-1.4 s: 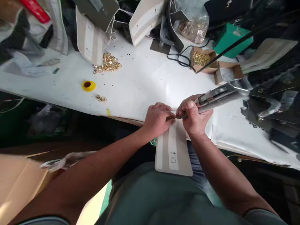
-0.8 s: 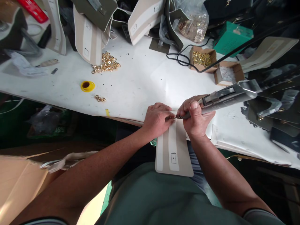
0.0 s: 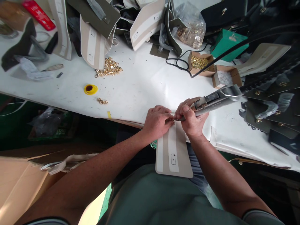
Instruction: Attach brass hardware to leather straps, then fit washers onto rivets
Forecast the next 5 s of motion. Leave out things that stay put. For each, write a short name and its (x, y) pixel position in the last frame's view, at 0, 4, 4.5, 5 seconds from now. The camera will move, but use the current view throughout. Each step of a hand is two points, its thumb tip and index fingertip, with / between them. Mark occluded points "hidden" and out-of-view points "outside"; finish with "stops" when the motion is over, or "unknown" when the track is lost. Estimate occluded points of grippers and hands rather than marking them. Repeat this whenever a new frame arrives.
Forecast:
gray electric screwdriver: (212, 103) (209, 105) (206, 104) (203, 104)

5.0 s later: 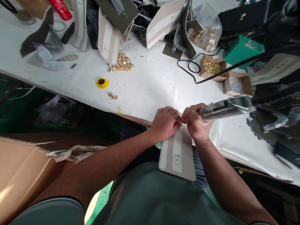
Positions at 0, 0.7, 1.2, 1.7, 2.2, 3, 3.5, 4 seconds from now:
gray electric screwdriver: (219, 110) (212, 104) (201, 111) (203, 115) stops
olive and beige leather panel with wrapped handle: (177, 149) (177, 149) (177, 144) (179, 155) (173, 157) (180, 162) (185, 160) (184, 172)
left hand: (181, 124)/(182, 121) (181, 124)/(182, 122) (180, 125)/(178, 125) (189, 133)/(186, 123) (175, 133)/(178, 130) (185, 138)/(186, 141) (195, 140)/(189, 138) (196, 145)/(188, 148)
right hand: (188, 111)/(188, 114) (191, 110)/(192, 116) (205, 115)/(208, 108) (190, 141)/(188, 131) (188, 144)/(190, 133) (196, 151)/(191, 150) (198, 148)/(195, 144) (204, 159)/(194, 153)

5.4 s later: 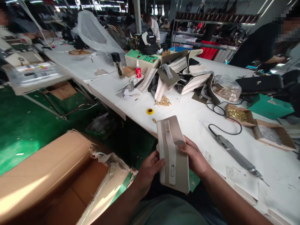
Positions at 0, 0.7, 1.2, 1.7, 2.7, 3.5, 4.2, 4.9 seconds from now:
olive and beige leather panel with wrapped handle: (172, 154) (141, 153) (145, 158) (182, 161) (205, 157) (215, 161) (226, 173) (227, 189)
brass ring fitting: hidden (155, 121) (172, 132) (210, 159) (263, 156) (224, 163) (227, 160) hidden
left hand: (165, 160)/(165, 151) (142, 162)/(144, 159) (144, 165)/(143, 160) (178, 168)/(182, 169) (202, 165)/(201, 166) (214, 174)/(212, 170) (225, 177)/(222, 162) (224, 163)/(225, 159)
right hand: (180, 146)/(172, 138) (158, 124)/(156, 124) (163, 122)/(161, 125) (216, 161)/(210, 164) (269, 164)/(259, 161) (227, 170)/(225, 171) (228, 167)/(226, 166) (240, 169)/(223, 161)

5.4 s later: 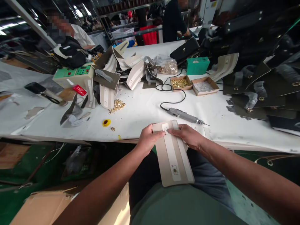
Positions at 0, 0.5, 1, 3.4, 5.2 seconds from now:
olive and beige leather panel with wrapped handle: (172, 153) (171, 149) (169, 148) (168, 146) (168, 148)
left hand: (166, 132)/(162, 127) (168, 132)/(166, 125) (167, 132)/(167, 123) (166, 131)/(168, 128) (170, 136)/(168, 131)
right hand: (168, 131)/(168, 134) (170, 131)/(175, 132) (170, 131)/(174, 132) (203, 94)/(205, 96) (204, 96)/(204, 97)

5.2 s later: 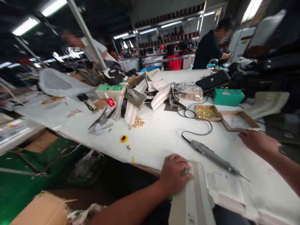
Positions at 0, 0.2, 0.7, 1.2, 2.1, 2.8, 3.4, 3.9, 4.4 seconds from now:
gray electric screwdriver: (213, 157) (213, 157) (213, 157) (213, 157) (213, 157) (214, 156) (221, 153) (217, 154) (215, 155)
olive and beige leather panel with wrapped handle: (191, 199) (195, 206) (196, 207) (197, 209) (196, 204) (195, 206) (196, 208) (197, 210) (197, 211)
right hand: (241, 135)/(242, 138) (235, 137)/(235, 139) (193, 171)/(192, 173) (191, 170)/(193, 172) (193, 171)/(194, 171) (208, 159)/(211, 150) (199, 153)/(206, 159) (196, 153)/(201, 162) (193, 155)/(198, 163)

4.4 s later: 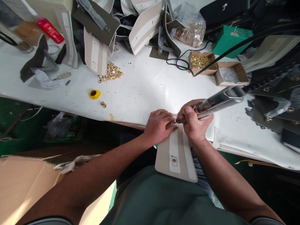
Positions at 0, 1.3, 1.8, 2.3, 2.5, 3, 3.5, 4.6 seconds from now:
gray electric screwdriver: (213, 105) (221, 106) (215, 107) (211, 105) (207, 104) (209, 104) (202, 100) (212, 119)
olive and beige leather panel with wrapped handle: (175, 151) (175, 150) (175, 150) (174, 150) (174, 150) (175, 150) (175, 150) (161, 149)
left hand: (176, 127)/(176, 121) (176, 127)/(175, 124) (176, 127)/(175, 123) (176, 127)/(175, 123) (175, 127)/(174, 121) (176, 127)/(174, 122) (175, 128)/(174, 122) (161, 137)/(161, 131)
right hand: (186, 106)/(187, 116) (192, 108)/(189, 116) (187, 109)/(188, 116) (182, 108)/(183, 114) (181, 108)/(183, 114) (180, 108)/(182, 113) (187, 104)/(185, 111) (156, 176)/(152, 161)

